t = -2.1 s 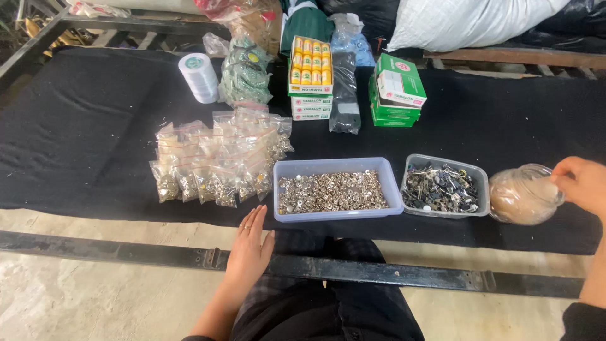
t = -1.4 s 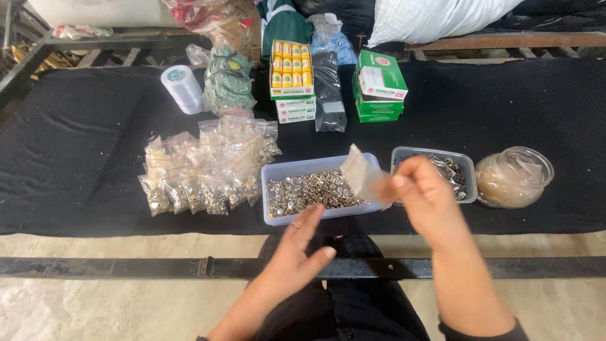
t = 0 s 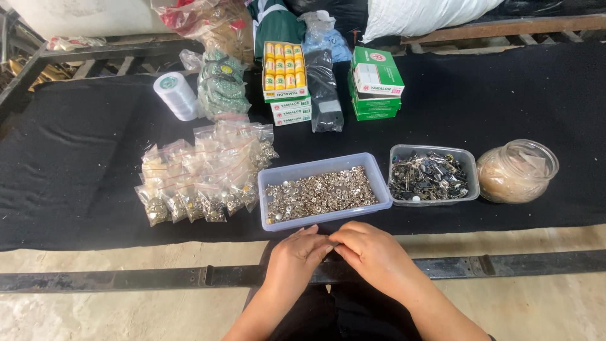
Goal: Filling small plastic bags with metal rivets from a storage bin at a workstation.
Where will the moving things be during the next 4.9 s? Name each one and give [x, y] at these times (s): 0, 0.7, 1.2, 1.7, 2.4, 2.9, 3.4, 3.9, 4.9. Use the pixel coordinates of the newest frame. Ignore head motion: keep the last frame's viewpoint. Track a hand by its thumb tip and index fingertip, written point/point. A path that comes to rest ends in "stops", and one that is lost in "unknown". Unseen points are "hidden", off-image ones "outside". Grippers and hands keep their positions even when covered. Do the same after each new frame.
small clear zip bag: hidden hidden hidden [323, 284] [303, 239] [293, 183] [292, 186] [297, 187] [296, 188]
left hand: [329, 247]/[330, 242] [337, 250]/[341, 257] [333, 256]/[354, 251] [333, 291]/[351, 276] [307, 254]/[314, 228] [305, 194]/[290, 164] [305, 195]/[291, 169] [306, 200]/[295, 174] [307, 200]/[295, 178]
right hand: [338, 249]/[332, 239] [336, 260]/[339, 259] [343, 261]/[348, 265] [341, 300]/[339, 297] [346, 195]/[338, 193] [323, 214]/[310, 194] [325, 205]/[324, 196] [328, 192]/[326, 187] [306, 179]/[300, 171]

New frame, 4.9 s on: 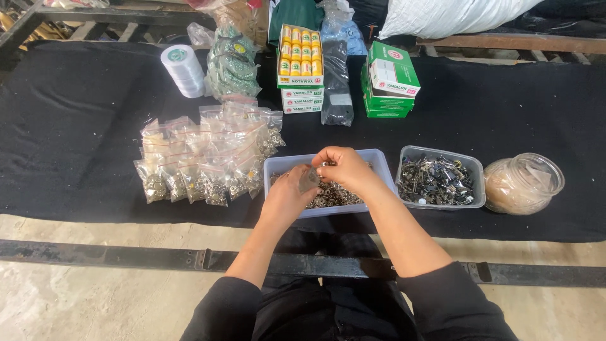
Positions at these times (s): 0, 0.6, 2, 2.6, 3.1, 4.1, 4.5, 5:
right hand: [318, 172]/[313, 163] [318, 163]/[310, 159] [335, 188]/[327, 187] [333, 175]/[329, 167] [315, 172]/[311, 162] [314, 174]/[304, 170] [345, 192]/[340, 184] [333, 205]/[330, 193]

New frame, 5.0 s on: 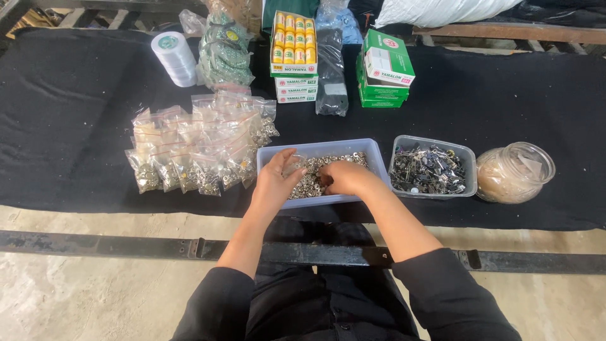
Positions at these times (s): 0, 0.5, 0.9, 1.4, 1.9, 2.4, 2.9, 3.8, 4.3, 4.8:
left hand: [306, 174]/[295, 152] [305, 174]/[295, 152] [305, 173]/[293, 152] [305, 174]/[295, 153] [306, 175]/[296, 151] [310, 182]/[300, 153] [310, 182]/[299, 158] [310, 184]/[297, 159] [310, 180]/[300, 154] [310, 183]/[304, 167]
right hand: [326, 194]/[324, 182] [344, 184]/[342, 173] [338, 161]/[329, 153] [340, 172]/[328, 166] [319, 192]/[316, 171] [325, 172]/[321, 166] [313, 163]/[311, 155] [305, 159]/[301, 155] [318, 170]/[309, 170] [309, 157]/[311, 160]

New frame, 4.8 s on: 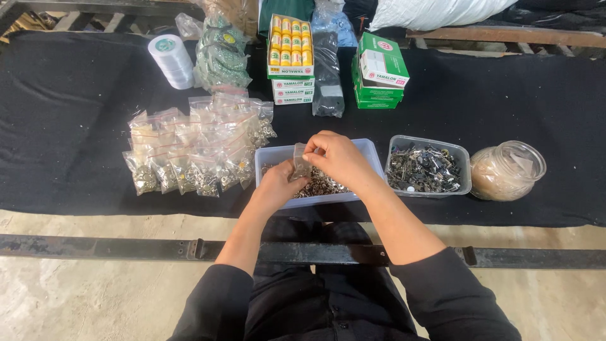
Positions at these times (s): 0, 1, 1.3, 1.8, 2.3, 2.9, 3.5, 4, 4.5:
small clear zip bag: [301, 162] [298, 162] [300, 165] [298, 171] [297, 170] [302, 176] [299, 170] stops
right hand: [308, 157]/[310, 160] [321, 191]/[311, 182] [322, 166]/[311, 156] [312, 173]/[298, 168] [314, 162]/[305, 158] [316, 167]/[305, 161] [325, 191]/[316, 173] [328, 177]/[323, 169] [326, 167]/[318, 158]

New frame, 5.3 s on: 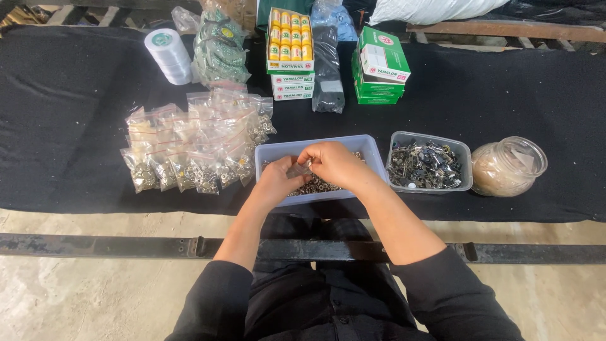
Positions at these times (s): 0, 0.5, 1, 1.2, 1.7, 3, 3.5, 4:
small clear zip bag: [298, 170] [298, 170] [303, 161] [298, 158] [297, 158] [207, 156] [249, 124] [273, 127]
left hand: [310, 179]/[305, 167] [310, 179]/[307, 161] [310, 179]/[305, 164] [307, 175]/[310, 166] [311, 172]/[312, 165] [205, 177]/[213, 172] [242, 121]/[251, 114] [272, 126]/[278, 120]
right hand: [314, 170]/[302, 168] [315, 174]/[310, 175] [309, 158]/[311, 160] [309, 152]/[310, 129] [309, 154]/[310, 158] [367, 182]/[364, 172] [375, 182]/[371, 174] [380, 187]/[375, 181]

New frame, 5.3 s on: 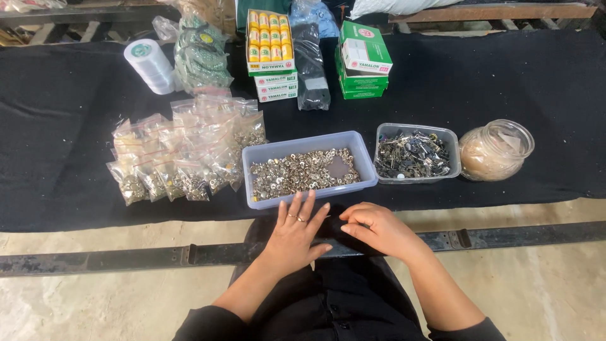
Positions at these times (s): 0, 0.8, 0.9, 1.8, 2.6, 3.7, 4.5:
small clear zip bag: hidden hidden hidden [512, 140] [335, 198] [315, 239] [321, 277]
left hand: [329, 250]/[328, 205] [329, 244]/[324, 205] [329, 243]/[324, 206] [326, 240]/[322, 205] [304, 215]/[325, 195] [325, 243]/[333, 234] [333, 289]/[343, 259]
right hand: [344, 228]/[350, 232] [499, 145]/[493, 141] [503, 148]/[492, 135] [528, 133]/[510, 128] [361, 204]/[344, 200] [334, 251]/[326, 241] [330, 311]/[314, 279]

